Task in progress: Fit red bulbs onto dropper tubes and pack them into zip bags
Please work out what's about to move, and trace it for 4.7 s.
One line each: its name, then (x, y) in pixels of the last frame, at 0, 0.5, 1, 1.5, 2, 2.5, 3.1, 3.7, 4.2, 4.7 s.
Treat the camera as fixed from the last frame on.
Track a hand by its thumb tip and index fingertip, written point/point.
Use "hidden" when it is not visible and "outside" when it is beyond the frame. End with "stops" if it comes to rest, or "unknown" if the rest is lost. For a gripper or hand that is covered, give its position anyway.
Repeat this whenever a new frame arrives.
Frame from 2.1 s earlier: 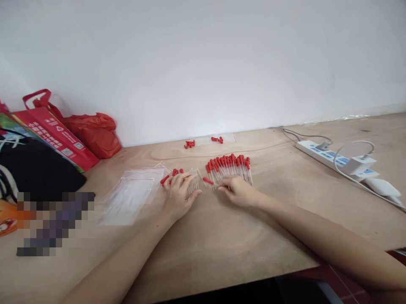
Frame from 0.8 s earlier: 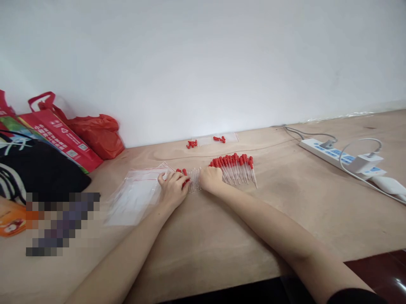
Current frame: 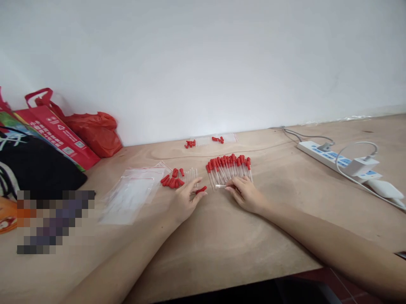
red rubber bulb: (201, 190) (206, 193) (208, 196) (208, 197) (207, 200) (203, 192) hidden hidden (197, 169) (197, 169)
clear dropper tube: (221, 187) (217, 192) (218, 195) (218, 196) (217, 198) (215, 196) hidden hidden (203, 180) (203, 180)
red rubber bulb: hidden hidden hidden hidden hidden hidden hidden (180, 178) (186, 180) (204, 193)
clear dropper tube: hidden hidden hidden hidden hidden hidden hidden hidden (213, 167) (216, 191)
left hand: (205, 192)/(204, 184) (208, 195)/(210, 193) (208, 197)/(211, 199) (209, 198)/(211, 199) (211, 201)/(211, 204) (204, 192)/(204, 186) (184, 183)/(183, 180) (182, 177)/(184, 177) (189, 183)/(189, 174) (207, 196)/(210, 193)
right hand: (228, 189)/(229, 190) (225, 194)/(222, 195) (224, 194)/(221, 196) (224, 195)/(223, 198) (220, 197)/(223, 204) (218, 195)/(219, 199) (206, 174)/(206, 169) unknown

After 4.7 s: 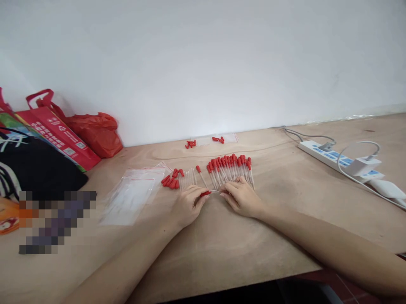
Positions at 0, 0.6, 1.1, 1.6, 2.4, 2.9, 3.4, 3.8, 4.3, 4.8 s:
red rubber bulb: (205, 193) (207, 195) (208, 200) (209, 204) (208, 167) hidden hidden hidden (205, 169) (205, 169)
clear dropper tube: (217, 192) (216, 194) (218, 199) (217, 202) hidden hidden hidden hidden (210, 181) (210, 181)
red rubber bulb: hidden hidden hidden hidden hidden (171, 183) (168, 176) (184, 186) (206, 195) (206, 195)
clear dropper tube: hidden hidden hidden hidden hidden hidden hidden (199, 169) (217, 194) (216, 194)
left hand: (208, 197)/(210, 193) (209, 198)/(210, 198) (212, 202)/(212, 205) (213, 205)/(212, 208) (177, 188)/(176, 183) (174, 185)/(175, 183) (170, 179)/(173, 174) (188, 187)/(188, 187) (210, 199)/(212, 195) (208, 198)/(210, 196)
right hand: (223, 194)/(222, 195) (224, 196)/(222, 199) (224, 198)/(222, 200) (220, 200)/(221, 206) (211, 174)/(210, 168) (201, 174)/(204, 175) (195, 178)/(196, 179) (202, 175)/(203, 174) (231, 197)/(219, 194) (228, 197)/(218, 194)

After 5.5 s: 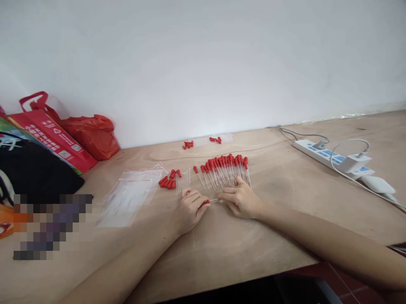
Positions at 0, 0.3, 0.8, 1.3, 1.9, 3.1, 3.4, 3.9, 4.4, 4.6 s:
red rubber bulb: (206, 202) (206, 204) (202, 196) (205, 165) hidden hidden hidden hidden hidden hidden
red rubber bulb: hidden hidden hidden hidden (174, 173) (173, 175) (199, 188) (202, 192) (206, 199) (206, 200)
clear dropper tube: hidden hidden hidden hidden hidden (226, 184) (215, 187) (214, 191) (216, 197) (215, 198)
left hand: (209, 203)/(208, 208) (211, 205)/(209, 209) (206, 199)/(204, 190) (173, 182)/(171, 179) (176, 179)/(182, 174) (176, 177)/(178, 174) (199, 191)/(202, 187) (205, 195)/(208, 193) (209, 200)/(210, 202) (209, 201)/(210, 203)
right hand: (223, 200)/(219, 202) (219, 201)/(218, 206) (216, 197)/(218, 200) (206, 171)/(208, 167) (189, 178)/(193, 179) (230, 186)/(229, 188) (227, 189)/(220, 187) (223, 195)/(218, 194) (224, 195)/(219, 197) (225, 196)/(220, 198)

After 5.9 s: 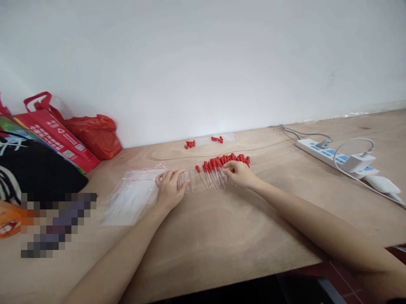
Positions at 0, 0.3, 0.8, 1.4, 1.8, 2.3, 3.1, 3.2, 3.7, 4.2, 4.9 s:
red rubber bulb: (214, 177) (222, 161) hidden hidden hidden hidden hidden hidden hidden hidden hidden
red rubber bulb: hidden hidden (171, 184) (171, 183) (189, 185) (204, 194) (208, 197) (208, 198) (209, 202) (208, 196) (232, 159)
clear dropper tube: hidden hidden hidden (189, 177) (208, 170) (216, 192) (217, 196) (217, 196) (217, 200) (216, 197) hidden
left hand: (187, 180)/(185, 173) (172, 178)/(172, 178) (174, 185)/(172, 183) (175, 183)/(174, 183) (185, 190)/(188, 179) (208, 196)/(210, 193) (209, 198)/(212, 198) (210, 199)/(212, 199) (214, 203)/(214, 206) (211, 197)/(212, 198) (186, 188)/(175, 178)
right hand: (224, 171)/(223, 172) (221, 165)/(221, 160) (196, 177)/(200, 178) (189, 176)/(194, 176) (209, 173)/(207, 173) (225, 193)/(220, 191) (223, 196)/(219, 197) (223, 197)/(220, 198) (220, 200)/(223, 206) (219, 199)/(218, 201) (231, 163)/(231, 159)

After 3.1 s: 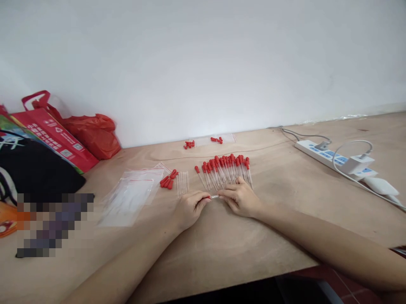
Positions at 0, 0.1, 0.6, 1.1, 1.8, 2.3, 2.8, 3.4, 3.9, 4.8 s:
red rubber bulb: (207, 198) (208, 199) (208, 203) (208, 197) (231, 159) hidden hidden hidden hidden hidden
red rubber bulb: hidden hidden hidden hidden hidden (167, 179) (169, 178) (166, 178) (201, 195) (207, 194)
clear dropper tube: hidden hidden hidden hidden hidden hidden hidden (188, 177) (228, 174) (215, 194)
left hand: (208, 199)/(211, 199) (209, 200)/(211, 200) (213, 204)/(213, 206) (210, 198)/(212, 199) (185, 188)/(175, 178) (173, 178)/(170, 177) (173, 177)/(172, 178) (172, 175)/(171, 176) (199, 197)/(205, 194) (207, 195)/(209, 196)
right hand: (223, 197)/(218, 198) (222, 198)/(219, 199) (219, 201)/(222, 207) (218, 200)/(218, 202) (230, 164)/(231, 160) (201, 175)/(204, 176) (183, 179)/(189, 179) (189, 177)/(193, 179) (233, 181)/(225, 177) (221, 194)/(218, 196)

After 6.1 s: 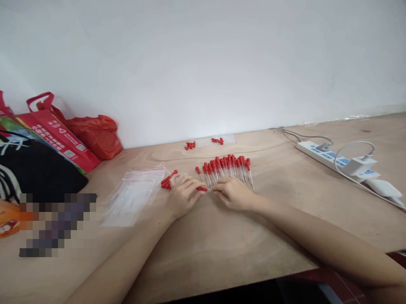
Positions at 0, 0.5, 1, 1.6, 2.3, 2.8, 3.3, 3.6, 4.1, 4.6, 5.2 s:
red rubber bulb: (202, 189) (201, 167) stops
clear dropper tube: (213, 191) hidden hidden hidden (204, 181) stops
red rubber bulb: hidden hidden (166, 183) (169, 182) (209, 198) (211, 199) (213, 203) (213, 205) (208, 196) (208, 209) (210, 162)
clear dropper tube: hidden hidden hidden (184, 177) (222, 193) (221, 198) (221, 201) (220, 204) (219, 198) (219, 211) hidden
left hand: (201, 189)/(201, 186) (171, 178)/(170, 178) (174, 182)/(167, 187) (170, 184)/(168, 182) (213, 202)/(212, 200) (213, 201)/(215, 202) (214, 204)/(215, 207) (216, 207)/(215, 210) (210, 197)/(210, 191) (195, 190)/(197, 187) (174, 179)/(172, 180)
right hand: (216, 191)/(212, 191) (203, 172)/(206, 170) (185, 180)/(190, 182) (184, 177)/(189, 180) (229, 195)/(227, 195) (227, 198)/(225, 201) (226, 200)/(227, 203) (222, 201)/(225, 207) (222, 196)/(220, 200) (216, 212)/(221, 208) (209, 168)/(212, 164)

